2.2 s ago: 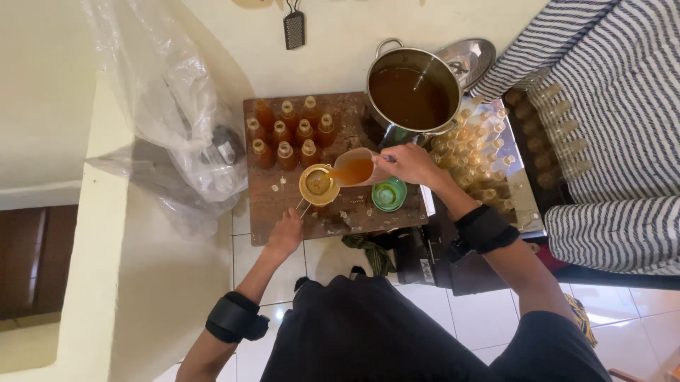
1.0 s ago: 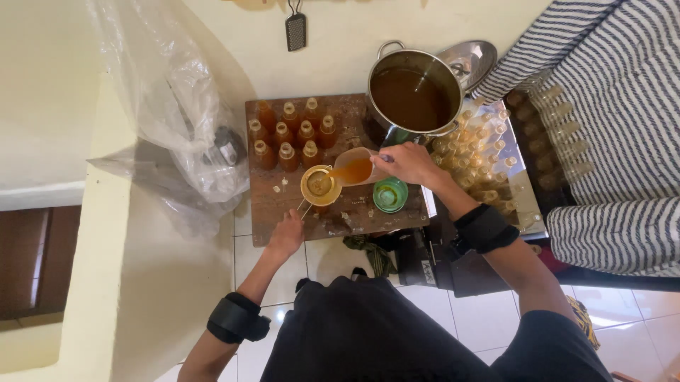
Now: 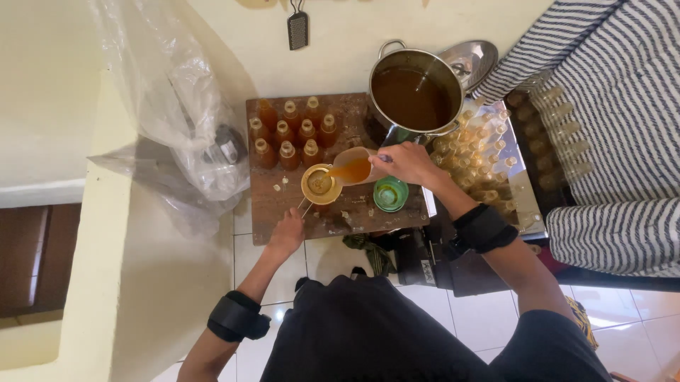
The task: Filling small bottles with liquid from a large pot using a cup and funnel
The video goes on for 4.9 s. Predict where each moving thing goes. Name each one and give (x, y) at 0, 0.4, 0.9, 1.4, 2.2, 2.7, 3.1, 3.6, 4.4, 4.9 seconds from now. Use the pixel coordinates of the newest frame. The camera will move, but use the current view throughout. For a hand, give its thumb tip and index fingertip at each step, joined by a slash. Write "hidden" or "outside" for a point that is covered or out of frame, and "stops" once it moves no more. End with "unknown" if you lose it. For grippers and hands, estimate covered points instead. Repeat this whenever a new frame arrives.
translucent measuring cup: (354, 167) (355, 166) (364, 163) (369, 157) (421, 160) (447, 175) (443, 183) (440, 185) (428, 191) (431, 193)
small metal strainer: (320, 184) (319, 182) (321, 183) (323, 180) (361, 160) (420, 156) (426, 158) (427, 168) (414, 170) (414, 172)
left hand: (303, 222)/(295, 215) (303, 221)/(295, 215) (304, 222)/(295, 217) (303, 222)/(295, 217) (321, 206)/(315, 189) (366, 195)/(363, 182) (374, 198)/(368, 190) (377, 204)/(375, 194) (371, 210)/(368, 191) (375, 207)/(366, 190)
right hand: (373, 160)/(379, 163) (375, 159)/(383, 162) (391, 160)/(391, 173) (399, 161)/(397, 175) (439, 176)/(431, 187) (457, 195)/(447, 202) (449, 204)/(441, 209) (444, 208)/(436, 213) (432, 213)/(425, 216) (431, 212)/(435, 212)

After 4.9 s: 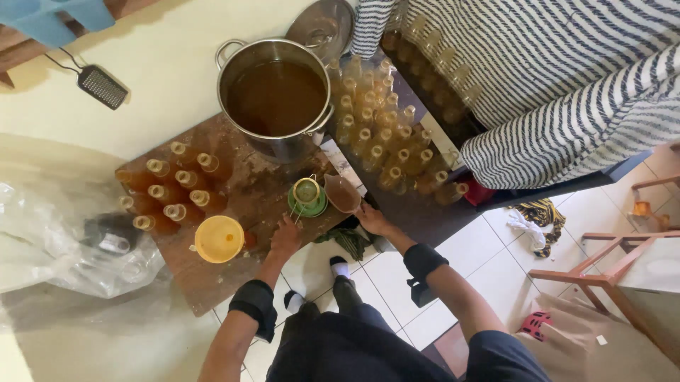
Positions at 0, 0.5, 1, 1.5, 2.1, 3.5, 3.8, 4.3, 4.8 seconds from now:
translucent measuring cup: (342, 194) (338, 198) (325, 222) stops
small metal strainer: (306, 191) (300, 201) (285, 219) (267, 241) (267, 241) (267, 241) (267, 241) (267, 241) hidden
yellow funnel: (219, 239) (219, 239) (219, 239) (223, 240) (217, 236) (310, 207) (310, 207) (308, 207) (300, 214)
left hand: (299, 229)/(283, 215) (298, 228)/(279, 215) (265, 264)/(250, 254) (205, 299)/(192, 301) (204, 292)/(190, 290) (214, 277)/(198, 270) stops
right hand: (354, 209)/(361, 203) (345, 192)/(350, 175) (255, 216)/(254, 198) (227, 235)/(228, 219) (231, 229)/(224, 218) (326, 203)/(319, 195) (323, 204)/(318, 198) (323, 203)/(323, 196) (309, 203)/(314, 187)

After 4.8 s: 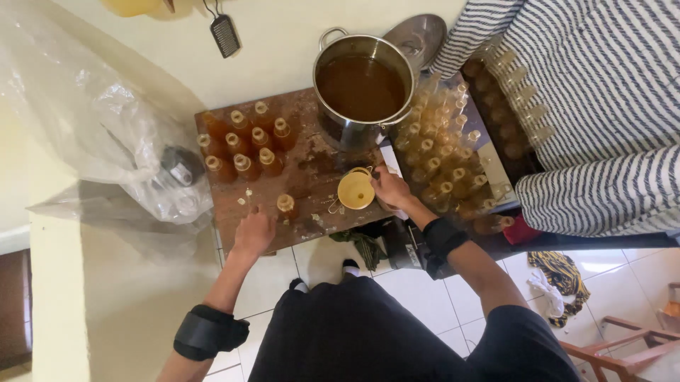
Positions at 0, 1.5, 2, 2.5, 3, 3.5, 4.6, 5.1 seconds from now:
small plastic bottle: (287, 208) (285, 206) (289, 194) (305, 159) (302, 136) (292, 122) (289, 116) (286, 112)
left hand: (275, 218)/(261, 207) (230, 229)/(220, 222) (227, 224)/(216, 216) (230, 218)/(222, 213) (231, 217)/(221, 206) (229, 215)/(219, 210) (226, 223)/(215, 217) (227, 221)/(216, 216)
right hand: (371, 180)/(378, 168) (283, 207)/(281, 197) (288, 196)/(285, 185) (302, 155)/(303, 144) (295, 129)/(297, 120) (287, 113)/(287, 100) (286, 105)/(280, 90) (284, 108)/(280, 97)

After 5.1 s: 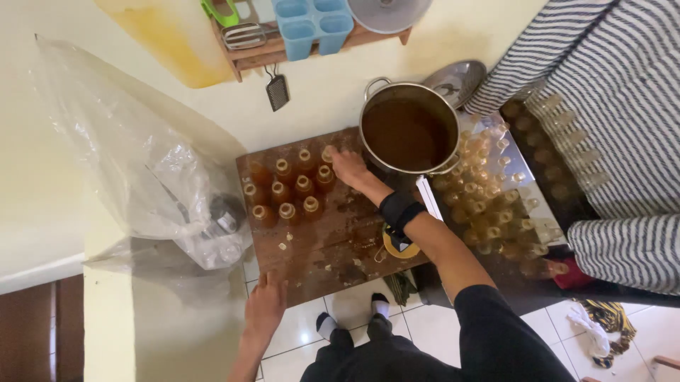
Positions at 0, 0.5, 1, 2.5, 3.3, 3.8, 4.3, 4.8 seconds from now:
small plastic bottle: (542, 267) (542, 267) (542, 267) (566, 294) (455, 221) (344, 257) (331, 259) (332, 257)
left hand: (285, 283)/(273, 277) (313, 277)/(301, 268) (359, 272)/(351, 261) (400, 263)/(388, 251) (374, 261)/(362, 251) (312, 293)/(297, 286) (289, 307)/(276, 301) (284, 312)/(270, 305)
right hand: (337, 162)/(332, 150) (394, 203)/(393, 195) (517, 233)/(517, 230) (572, 286)/(576, 282) (462, 228)/(461, 203) (351, 255)/(346, 241) (335, 253)/(333, 245) (335, 250)/(334, 242)

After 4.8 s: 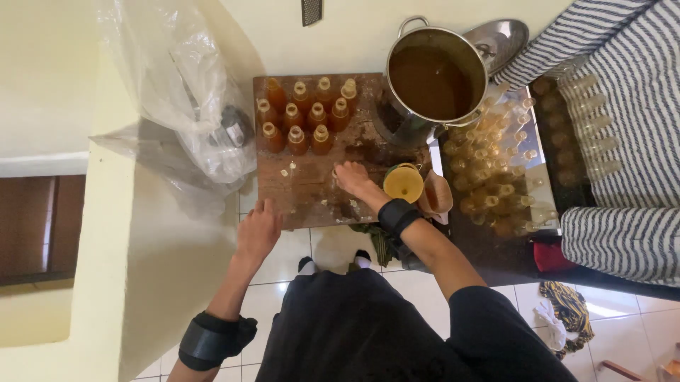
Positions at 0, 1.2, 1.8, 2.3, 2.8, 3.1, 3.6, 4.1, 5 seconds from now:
yellow funnel: (404, 185) (400, 187) (407, 173) (353, 156) (342, 159) (339, 164) stops
left hand: (281, 215)/(269, 206) (309, 208)/(297, 197) (313, 204)/(300, 192) (299, 205)/(286, 192) (288, 207)/(276, 199) (288, 207)/(277, 197) (295, 204)/(283, 193) (364, 208)/(360, 199) (370, 211)/(368, 199)
right hand: (338, 178)/(338, 171) (418, 184)/(423, 181) (428, 170)/(423, 175) (372, 153)/(365, 153) (361, 155)/(356, 156) (358, 158)/(352, 157) (364, 153)/(364, 150) (440, 186)/(443, 183) (437, 221)/(439, 222)

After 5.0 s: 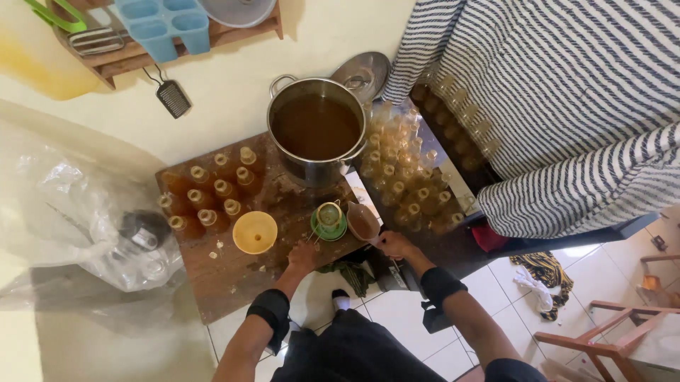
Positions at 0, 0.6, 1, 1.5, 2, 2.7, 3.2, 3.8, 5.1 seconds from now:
translucent measuring cup: (362, 222) (364, 225) (370, 224) (385, 176) (322, 133) (301, 135) (303, 135) (296, 142) (298, 139)
small metal strainer: (328, 215) (329, 218) (335, 218) (312, 207) (248, 225) (245, 231) (242, 226) (243, 227) (238, 233)
left hand: (313, 258)/(309, 247) (314, 253)/(307, 239) (312, 254)/(309, 236) (295, 253)/(288, 240) (243, 281)/(233, 267) (244, 284)/(236, 273) (242, 283)/(233, 267) (245, 287)/(235, 269) (240, 277)/(227, 272)
right hand: (376, 245)/(379, 245) (374, 245)/(373, 247) (385, 238)/(381, 239) (416, 180)/(412, 188) (358, 125)/(357, 138) (326, 131)/(331, 133) (322, 139)/(333, 143) (317, 149)/(327, 152) (336, 134)/(332, 146)

